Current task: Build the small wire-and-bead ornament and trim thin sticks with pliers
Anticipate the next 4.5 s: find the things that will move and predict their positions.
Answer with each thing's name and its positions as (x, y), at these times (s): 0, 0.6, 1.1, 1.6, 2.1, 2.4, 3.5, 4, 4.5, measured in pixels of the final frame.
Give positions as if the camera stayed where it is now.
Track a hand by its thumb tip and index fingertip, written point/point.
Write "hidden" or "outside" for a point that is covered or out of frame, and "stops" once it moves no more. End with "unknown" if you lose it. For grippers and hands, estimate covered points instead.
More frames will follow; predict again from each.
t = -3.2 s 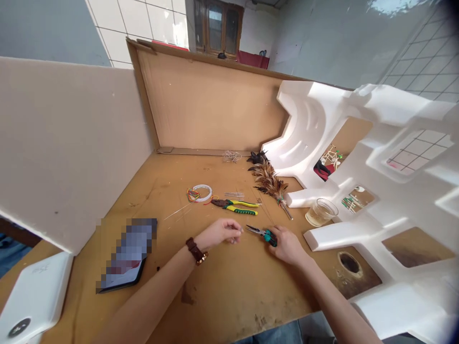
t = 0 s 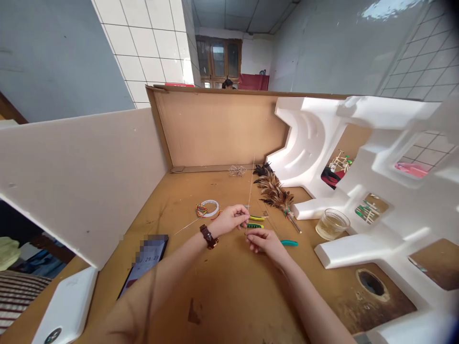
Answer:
teal-handled needle-nose pliers: (278, 246) (278, 246) (278, 246) (278, 246) (278, 246) (278, 246) (278, 246) (269, 251) (276, 243)
long thin pale stick: (250, 194) (265, 199) (268, 201) (255, 200) (247, 212) (225, 209) (221, 199) (244, 201) (223, 199)
short white stick piece: hidden hidden (244, 206) (246, 237) hidden hidden (239, 236) hidden hidden
left hand: (252, 217)/(249, 220) (239, 206)/(240, 209) (242, 207)/(243, 207) (248, 241)/(247, 239) (248, 245)/(248, 245) (239, 235)/(241, 234) (240, 232)/(239, 233) (246, 242)/(246, 243) (241, 234)/(239, 235)
right hand: (248, 237)/(245, 236) (256, 232)/(257, 234) (259, 230)/(259, 232) (250, 240)/(251, 239) (249, 242)/(248, 241) (250, 242)/(249, 242) (251, 243)/(246, 242) (285, 276)/(276, 244) (289, 259)/(281, 243)

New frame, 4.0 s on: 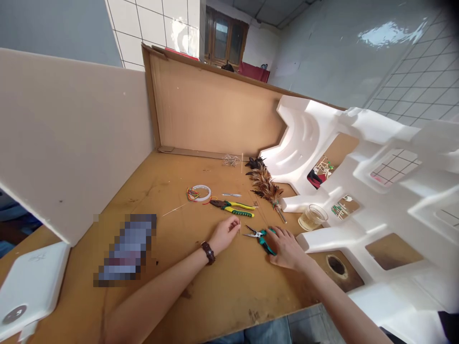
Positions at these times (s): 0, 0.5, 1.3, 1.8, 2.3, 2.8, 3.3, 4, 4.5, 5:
teal-handled needle-nose pliers: (261, 236) (268, 229) (266, 232) (263, 234) (263, 235) (262, 235) (261, 237) (259, 247) (257, 252) (257, 256)
long thin pale stick: (242, 189) (222, 185) (253, 200) (257, 210) (254, 217) (255, 217) (257, 214) (250, 206) (248, 207) (250, 212)
left hand: (240, 227)/(239, 228) (237, 220)/(234, 220) (246, 238)/(246, 236) (248, 242)/(249, 241) (249, 241)/(249, 240) (249, 241)/(249, 240) (248, 244)/(248, 243) (243, 222)/(239, 222) (248, 233)/(244, 231) (250, 238)/(246, 238)
right hand: (271, 259)/(265, 231) (276, 244)/(269, 231) (271, 242)/(265, 240) (269, 244)/(265, 244) (268, 244)/(264, 244) (268, 245)/(264, 245) (268, 249)/(265, 247) (267, 257)/(266, 253) (266, 263)/(265, 259) (266, 267)/(265, 261)

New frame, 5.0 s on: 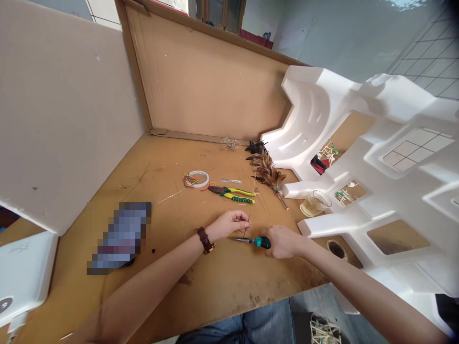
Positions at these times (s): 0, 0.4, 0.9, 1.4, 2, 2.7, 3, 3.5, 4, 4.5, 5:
teal-handled needle-nose pliers: (258, 242) (258, 244) (272, 240) (273, 220) (266, 222) (264, 223) (264, 223) (265, 228) (265, 234) (262, 242) (262, 245)
long thin pale stick: (252, 198) (244, 193) (239, 193) (247, 192) (255, 204) (254, 212) (254, 213) (252, 221) (243, 210) (249, 221) (244, 210)
short white stick piece: (246, 227) (246, 224) hidden hidden (245, 234) (245, 238) (244, 240) (242, 244) hidden hidden hidden
left hand: (252, 225)/(247, 224) (248, 219)/(243, 218) (243, 217)/(241, 219) (247, 221)/(244, 219) (251, 228)/(249, 226) (252, 230)/(250, 228) (252, 232)/(249, 230) (251, 237)/(248, 236) (247, 211)/(243, 211) (254, 224)/(248, 222) (247, 212)/(242, 213)
right hand: (268, 252)/(266, 247) (268, 255)/(263, 247) (282, 251)/(275, 241) (277, 232)/(271, 229) (271, 232)/(265, 231) (270, 233)/(265, 232) (272, 235)/(267, 234) (271, 239)/(270, 237) (275, 244)/(274, 242) (273, 254)/(273, 251) (273, 256)/(268, 250)

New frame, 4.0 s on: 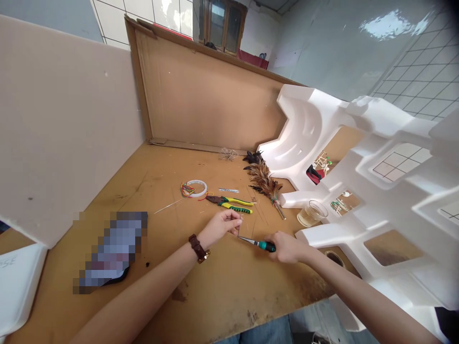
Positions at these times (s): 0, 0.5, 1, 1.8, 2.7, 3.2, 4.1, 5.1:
teal-handled needle-nose pliers: (263, 245) (260, 254) (259, 257) (273, 223) (264, 227) (261, 229) (261, 231) (255, 232)
long thin pale stick: (240, 220) (247, 232) (241, 220) (239, 223) (247, 225) (248, 229) (246, 233) hidden
short white stick piece: hidden hidden hidden (239, 233) (241, 239) (241, 244) (240, 246) (231, 187)
left hand: (245, 221)/(241, 221) (252, 234)/(246, 233) (244, 222)/(239, 223) (244, 228)/(240, 227) (247, 235)/(248, 235) (248, 237)/(249, 238) (247, 239)/(247, 241) (230, 186)/(229, 189)
right hand: (273, 256)/(272, 253) (271, 266)/(271, 263) (271, 268)/(266, 262) (276, 234)/(271, 232) (270, 236)/(264, 236) (267, 238)/(261, 239) (268, 241)/(264, 241) (255, 238)/(252, 225)

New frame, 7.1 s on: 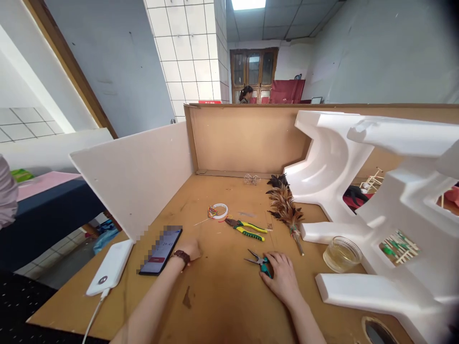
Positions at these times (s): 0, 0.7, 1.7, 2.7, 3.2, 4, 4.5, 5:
teal-handled needle-nose pliers: (263, 264) (263, 264) (263, 264) (263, 264) (263, 264) (264, 263) (269, 257) (256, 253)
long thin pale stick: (200, 247) (244, 221) (274, 226) (253, 201) (249, 208) (239, 220) (237, 215) (243, 221)
short white stick piece: hidden hidden (248, 213) (245, 238) (243, 238) (232, 257) (230, 255) (231, 261)
left hand: (200, 253)/(197, 257) (245, 248)/(244, 250) (245, 207)/(247, 209) (247, 243)/(248, 246) (244, 244)/(245, 247) (234, 254)/(236, 252) (231, 254)/(233, 252) (232, 261)/(235, 258)
right hand: (264, 272)/(264, 254) (247, 260)/(243, 261) (265, 238)/(265, 231) (246, 235)/(244, 235) (245, 238)/(242, 239) (267, 282)/(268, 253) (273, 267)/(272, 261) (259, 263)/(253, 263)

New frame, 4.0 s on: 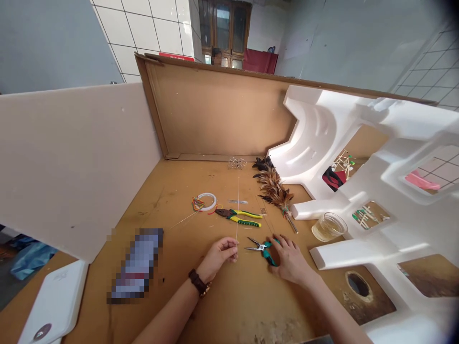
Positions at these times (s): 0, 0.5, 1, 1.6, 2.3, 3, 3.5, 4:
teal-handled needle-nose pliers: (265, 248) (271, 242) (262, 243) (257, 245) (257, 246) (258, 246) (259, 249) (263, 243)
long thin pale stick: (237, 211) (235, 205) (243, 212) (248, 227) (247, 232) (247, 234) (249, 234) hidden
short white stick piece: (236, 251) (234, 251) (237, 257) (240, 262) (240, 261) (240, 263) (240, 270) (241, 278)
left hand: (239, 249)/(238, 245) (235, 249)/(235, 247) (240, 257)/(240, 252) (243, 263)/(244, 258) (243, 262)/(244, 259) (243, 263)/(245, 260) (244, 267)/(246, 265) (247, 276)/(245, 275)
right hand: (272, 266)/(268, 238) (278, 252)/(275, 246) (268, 253)/(260, 253) (264, 253)/(256, 256) (264, 253)/(257, 257) (264, 254)/(258, 258) (264, 257)/(263, 257) (267, 252)/(267, 247)

